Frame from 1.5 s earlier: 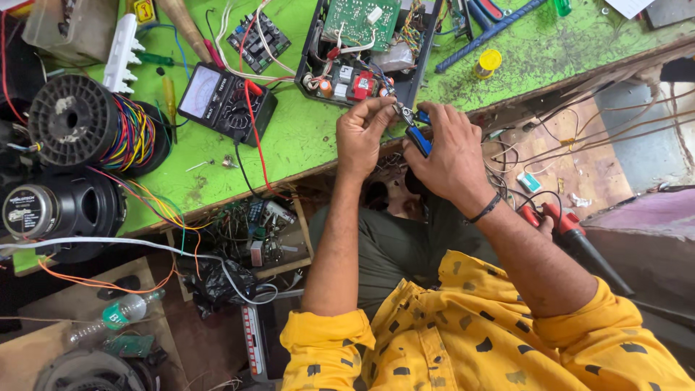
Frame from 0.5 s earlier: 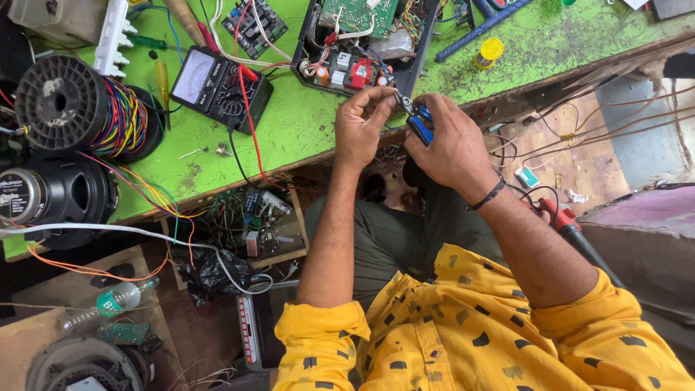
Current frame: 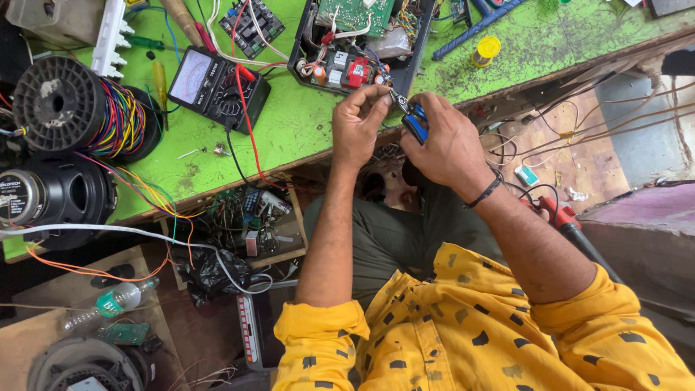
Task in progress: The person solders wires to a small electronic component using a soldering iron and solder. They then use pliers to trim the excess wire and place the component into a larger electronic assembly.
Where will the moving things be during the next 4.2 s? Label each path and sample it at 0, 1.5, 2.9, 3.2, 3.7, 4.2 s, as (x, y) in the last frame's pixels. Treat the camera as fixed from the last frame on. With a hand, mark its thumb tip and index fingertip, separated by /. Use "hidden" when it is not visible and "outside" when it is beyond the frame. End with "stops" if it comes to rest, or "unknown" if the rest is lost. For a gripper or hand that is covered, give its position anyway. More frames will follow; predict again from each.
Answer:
blue-handled cutting pliers: (413, 118) (536, 47) (541, 44) stops
small round metal flux tin: hidden hidden hidden (495, 130) (444, 84) (404, 122)
thin blue wire: (383, 76) (391, 75) (406, 58) (401, 64) (398, 62) (392, 68)
left hand: (388, 98)/(390, 92) (395, 98)/(393, 90) (409, 72)/(406, 71) (404, 83)/(403, 83) (400, 83)/(402, 76) (394, 92)/(398, 84)
right hand: (405, 132)/(418, 102) (531, 73)/(557, 31) outside (483, 135)/(505, 108) (431, 106)/(456, 60) (403, 136)/(414, 102)

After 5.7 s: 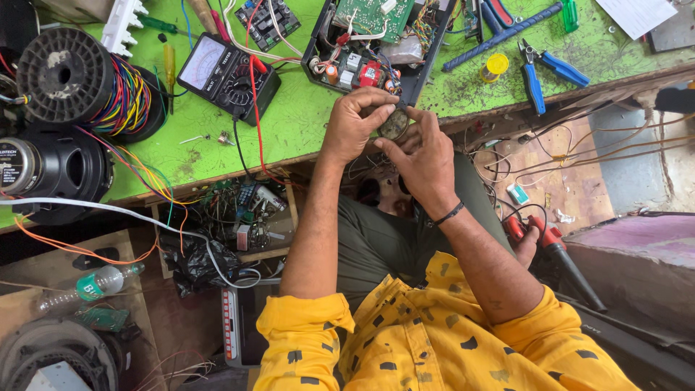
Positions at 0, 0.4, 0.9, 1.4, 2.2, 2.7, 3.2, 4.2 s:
small round metal flux tin: (393, 124) (391, 126) (393, 125) (396, 128) (531, 46) stops
blue-handled soldering iron: hidden hidden hidden hidden hidden hidden (591, 145) (574, 117)
thin blue wire: (393, 85) (391, 87) (392, 85) (394, 83) (402, 74) (409, 76) (407, 71) (402, 66)
left hand: (391, 109)/(395, 101) (389, 111)/(394, 102) (390, 110)/(394, 102) (389, 107)/(394, 100) (396, 98)/(401, 90) (404, 99)/(407, 91) (404, 93)/(408, 85) (399, 89)/(402, 81)
right hand: (378, 144)/(408, 111) (376, 145)/(406, 113) (377, 144)/(406, 112) (382, 148)/(412, 116) (585, 58)/(622, 32) outside (593, 129)/(600, 131) (582, 105)/(587, 109)

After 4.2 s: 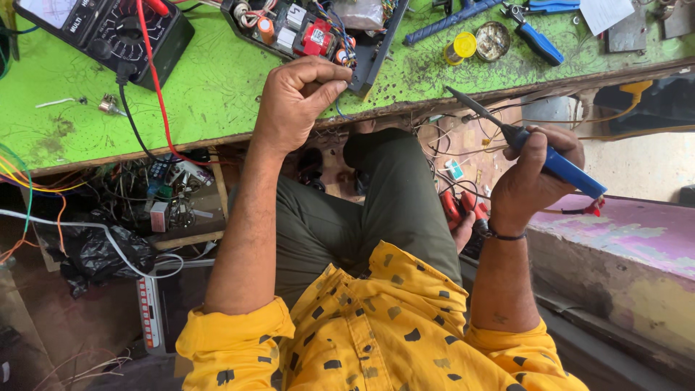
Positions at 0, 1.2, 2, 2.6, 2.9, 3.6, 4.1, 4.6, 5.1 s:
blue-handled soldering iron: (528, 142) (530, 135) (539, 136) (458, 120) (455, 116) stops
left hand: (343, 86)/(348, 77) (344, 86)/(349, 76) (352, 90)/(360, 73) stops
right hand: (541, 137)/(542, 138) (545, 127)/(544, 130) (568, 128)/(555, 134) (491, 108)/(473, 114) (487, 106)/(467, 112) (484, 103)/(465, 110) stops

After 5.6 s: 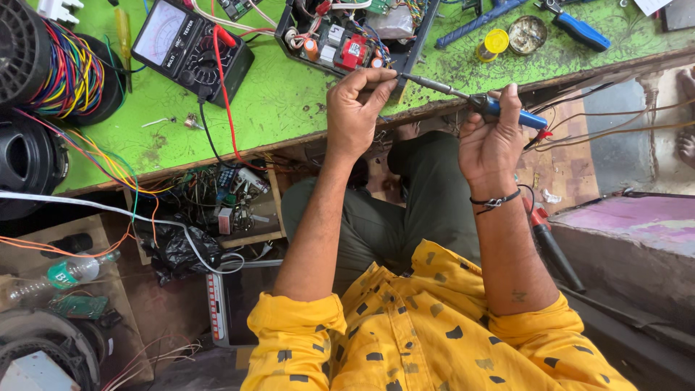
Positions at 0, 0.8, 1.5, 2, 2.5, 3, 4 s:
blue-handled soldering iron: (485, 103) (484, 107) (483, 108) (483, 108) (481, 111) (479, 114) (476, 116)
thin blue wire: (388, 59) (386, 63) (385, 64) (385, 64) (385, 67) (382, 70) (379, 72)
left hand: (394, 83)/(393, 74) (392, 87)/(392, 79) (390, 87)/(390, 80) (391, 86)/(391, 78) (391, 90)/(389, 82) (388, 90)/(386, 85) (385, 95)/(385, 87)
right hand: (517, 89)/(497, 98) (516, 93)/(496, 101) (515, 94)/(495, 103) (515, 94)/(494, 102) (513, 96)/(494, 104) (511, 100)/(491, 107) (507, 102)/(488, 109)

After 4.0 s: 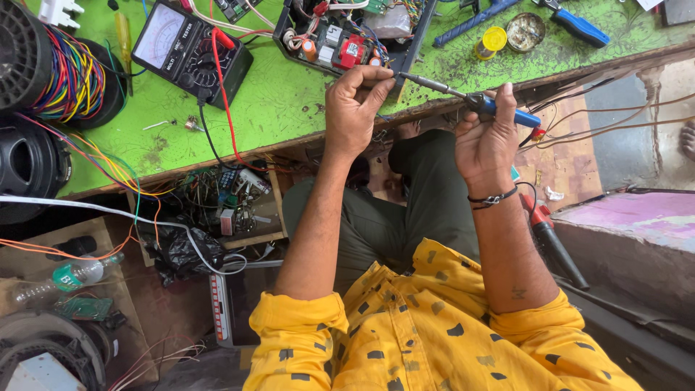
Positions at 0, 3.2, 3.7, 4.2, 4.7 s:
thin blue wire: (384, 58) (384, 42) stops
left hand: (390, 82)/(390, 74) (352, 63)/(347, 65) (355, 63)/(350, 65) (354, 69)/(349, 68) (354, 70)/(348, 69)
right hand: (513, 88)/(493, 96) outside (473, 15)/(483, 3) outside outside/(429, 8)

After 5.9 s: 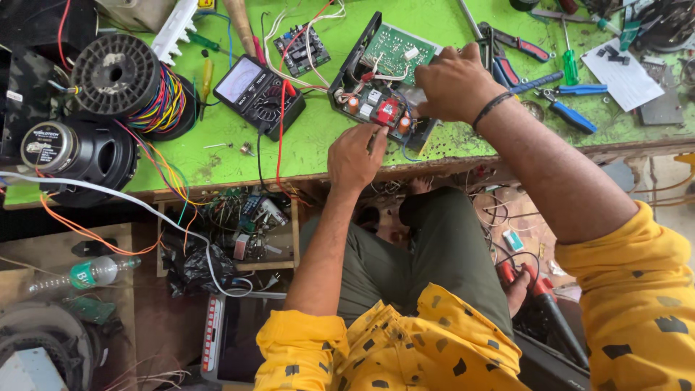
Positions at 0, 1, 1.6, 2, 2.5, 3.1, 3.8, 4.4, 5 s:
silver tape-wrapped battery pack: (414, 98) (414, 95) (415, 93) (425, 92) (431, 95) (433, 95) (422, 52) (424, 50) (408, 69)
left hand: (384, 132)/(378, 130) (377, 132)/(372, 127) (376, 134)/(372, 132) (380, 132)/(375, 130) (381, 129)/(379, 111) (383, 126)/(382, 107) (389, 127)/(384, 109) (439, 99)/(441, 89) (371, 133)/(378, 120)
right hand: (417, 120)/(429, 92) (437, 101)/(432, 90) (427, 122)/(454, 89) (433, 106)/(430, 82) (434, 110)/(432, 83) (437, 103)/(427, 90) (439, 57)/(443, 30) (440, 61)/(440, 45) (422, 137)/(428, 113)

